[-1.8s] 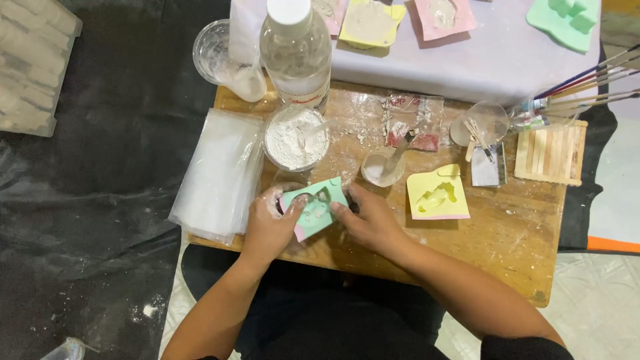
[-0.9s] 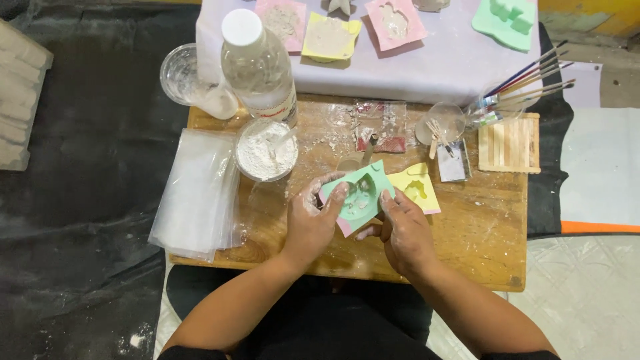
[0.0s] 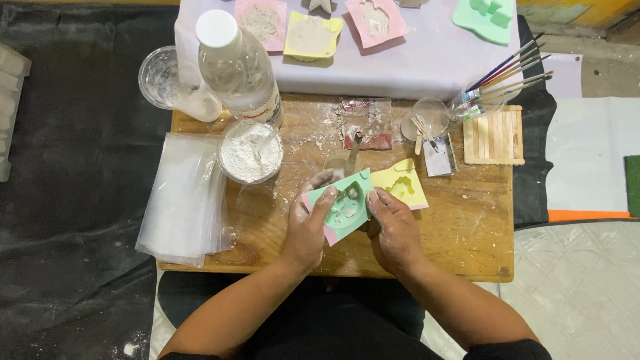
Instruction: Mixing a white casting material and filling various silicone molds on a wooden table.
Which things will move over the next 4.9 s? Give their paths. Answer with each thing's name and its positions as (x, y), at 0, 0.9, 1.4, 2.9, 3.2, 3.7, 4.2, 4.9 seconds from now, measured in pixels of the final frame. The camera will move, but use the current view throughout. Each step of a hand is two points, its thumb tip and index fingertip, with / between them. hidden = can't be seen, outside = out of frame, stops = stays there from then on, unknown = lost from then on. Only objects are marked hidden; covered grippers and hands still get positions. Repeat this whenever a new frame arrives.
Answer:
green silicone mold with spiral cavity: (342, 206) (368, 184) (347, 200) (343, 206) (342, 207) (302, 215) (292, 213) (277, 225)
left hand: (334, 190)/(339, 178) (361, 190)/(377, 165) (323, 168)/(357, 173) (352, 254)/(352, 226) (352, 241)/(366, 235) (281, 203)/(296, 194) (294, 214)/(264, 192) (223, 119)/(158, 89)
right hand: (371, 193)/(357, 184) (389, 181)/(362, 177) (349, 195)/(372, 204) (353, 204)/(334, 214) (344, 198)/(330, 201) (353, 200)/(347, 210) (348, 200)/(345, 211) (341, 197)/(357, 219)

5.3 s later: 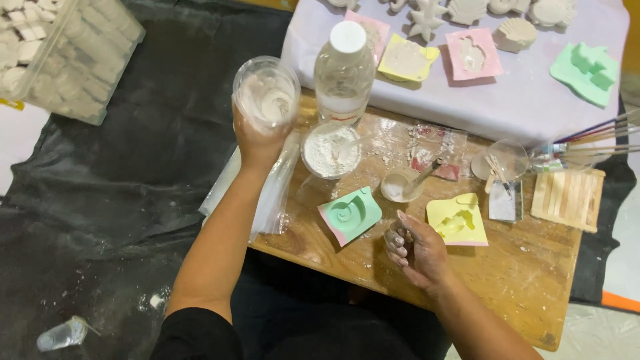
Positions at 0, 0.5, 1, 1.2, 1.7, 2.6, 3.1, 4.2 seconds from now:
clear plastic cup: (267, 95) (294, 220) (402, 206) (400, 189) (411, 177) (419, 173) (408, 157) (407, 168)
left hand: (299, 109)/(251, 82) (317, 224)/(286, 181) (370, 212)/(389, 179) (394, 214)/(410, 164) (412, 175)/(423, 156) (427, 173)/(433, 163) (422, 163)/(418, 151) (414, 177)/(427, 165)
right hand: (398, 210)/(405, 232) (409, 213)/(408, 233) (473, 231)/(467, 252) (477, 231)/(471, 252) (467, 227)/(461, 248) (452, 220)/(449, 242) (451, 220)/(447, 241) (470, 201)/(463, 224)

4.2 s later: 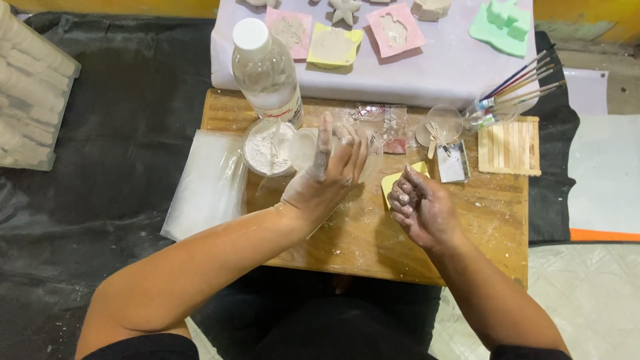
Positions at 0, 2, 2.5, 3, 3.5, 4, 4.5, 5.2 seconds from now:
clear plastic cup: (330, 146) (158, 141) (216, 96) (213, 91) stops
clear plastic spoon: (280, 141) (280, 141) (280, 141) (280, 141) (280, 141) (292, 129) (302, 136) (325, 127)
left hand: (344, 154)/(353, 139) (212, 152)/(151, 133) (250, 126)/(201, 92) (249, 192)/(196, 174) (289, 191)/(238, 168) (306, 163)/(252, 130) (310, 167)/(257, 130) (313, 168)/(260, 133)
right hand: (412, 167)/(410, 189) (337, 202)/(337, 193) (341, 199)/(341, 191) (381, 166)/(388, 179) (353, 171)/(357, 147) (273, 126)/(280, 131) (293, 127)/(293, 134) (325, 113)/(315, 126)

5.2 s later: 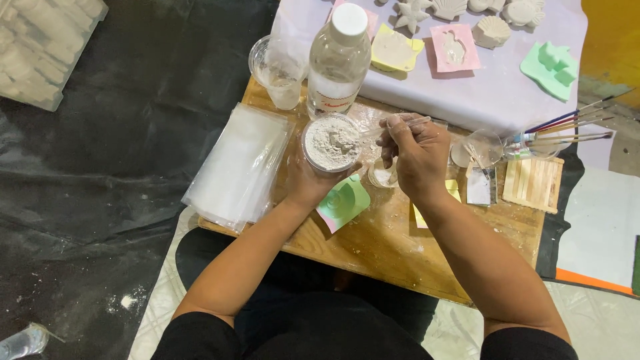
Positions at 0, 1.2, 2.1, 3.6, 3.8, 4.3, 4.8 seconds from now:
cup of white powder: (332, 143) (333, 145) (333, 145) (332, 145) (329, 145) (308, 139) (303, 135)
clear plastic spoon: (378, 131) (381, 134) (414, 145) (412, 147) (363, 137) (327, 114) (327, 114)
left hand: (361, 169)/(316, 124) (357, 170)/(317, 128) (354, 173)/(314, 127) (348, 167)/(316, 127) (348, 164)/(312, 122) (331, 161)/(290, 121) (326, 150)/(276, 122)
right hand: (394, 119)/(380, 129) (400, 120)/(390, 125) (453, 136)/(444, 138) (449, 137)/(431, 140) (369, 122)/(369, 131) (382, 97)/(393, 35) (317, 109)/(362, 29)

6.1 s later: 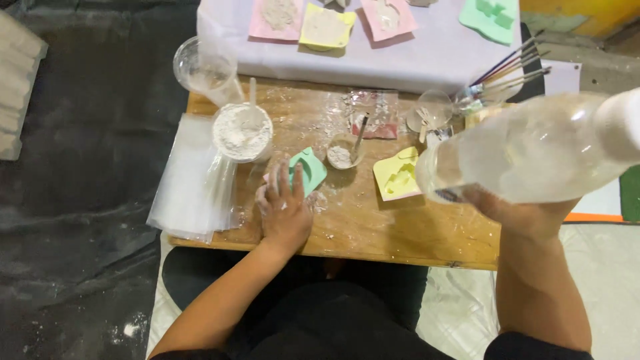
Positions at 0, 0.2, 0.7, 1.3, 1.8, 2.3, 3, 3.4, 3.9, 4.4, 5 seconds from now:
green silicone mold with spiral cavity: (306, 172) (306, 170) (293, 164) stops
clear plastic water bottle: (525, 152) (510, 193) (505, 202) (418, 214) (421, 200) (425, 190) (412, 189) (404, 181) (404, 178) (400, 180) (398, 180)
white bottle cap: (622, 125) (591, 182) (589, 193) hidden hidden (425, 179) (415, 164) (393, 129) (303, 154) (299, 159) (300, 159)
yellow silicone mold: (398, 175) (398, 175) (422, 175) (451, 163) stops
left hand: (311, 198)/(297, 164) (340, 206)/(323, 176) (393, 205)/(417, 185) (451, 221)/(456, 185) (428, 185)/(407, 165) (452, 198)/(392, 175) (422, 197)/(422, 140) (419, 155)/(386, 125) (316, 159)/(306, 146) (309, 164)/(301, 149) (310, 165)/(301, 148)
right hand: (476, 180)/(556, 122) (470, 228)/(518, 161) (463, 235)/(513, 172) (433, 165)/(429, 163) (406, 160)/(402, 162) (389, 201)/(399, 176) (374, 217)/(418, 158) (376, 212)/(414, 158) (389, 207)/(413, 142) (392, 208)/(406, 151) (385, 209)/(404, 153)

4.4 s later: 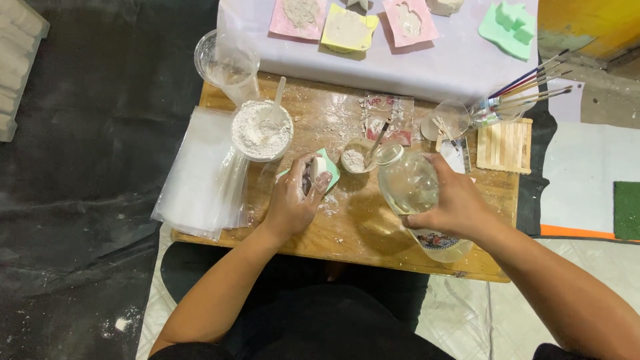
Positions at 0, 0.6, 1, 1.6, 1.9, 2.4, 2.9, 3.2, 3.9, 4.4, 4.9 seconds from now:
clear plastic water bottle: (416, 196) (414, 196) (414, 195) (413, 195) (410, 192) (417, 176) (358, 66) (318, 63) (313, 72) stops
white bottle cap: (318, 170) (319, 170) (320, 170) (321, 170) (323, 168) (402, 134) outside outside (322, 4) (316, 0) outside
left hand: (327, 176)/(318, 159) (327, 176)/(318, 158) (327, 176)/(318, 158) (330, 176)/(319, 158) (331, 176)/(320, 156) (426, 166)/(393, 128) (389, 17)/(336, 11) (305, 18)/(309, 2) (323, 67)/(316, 27) (323, 61)/(318, 21) (315, 63)/(308, 35)
right hand: (407, 224)/(422, 167) (399, 224)/(420, 169) (397, 225)/(420, 170) (396, 224)/(419, 174) (396, 227)/(417, 175) (393, 202)/(434, 126) (327, 92)/(379, 14) (290, 86)/(336, 27) (304, 19)/outside (339, 20)/(318, 14) (276, 24)/(358, 28)

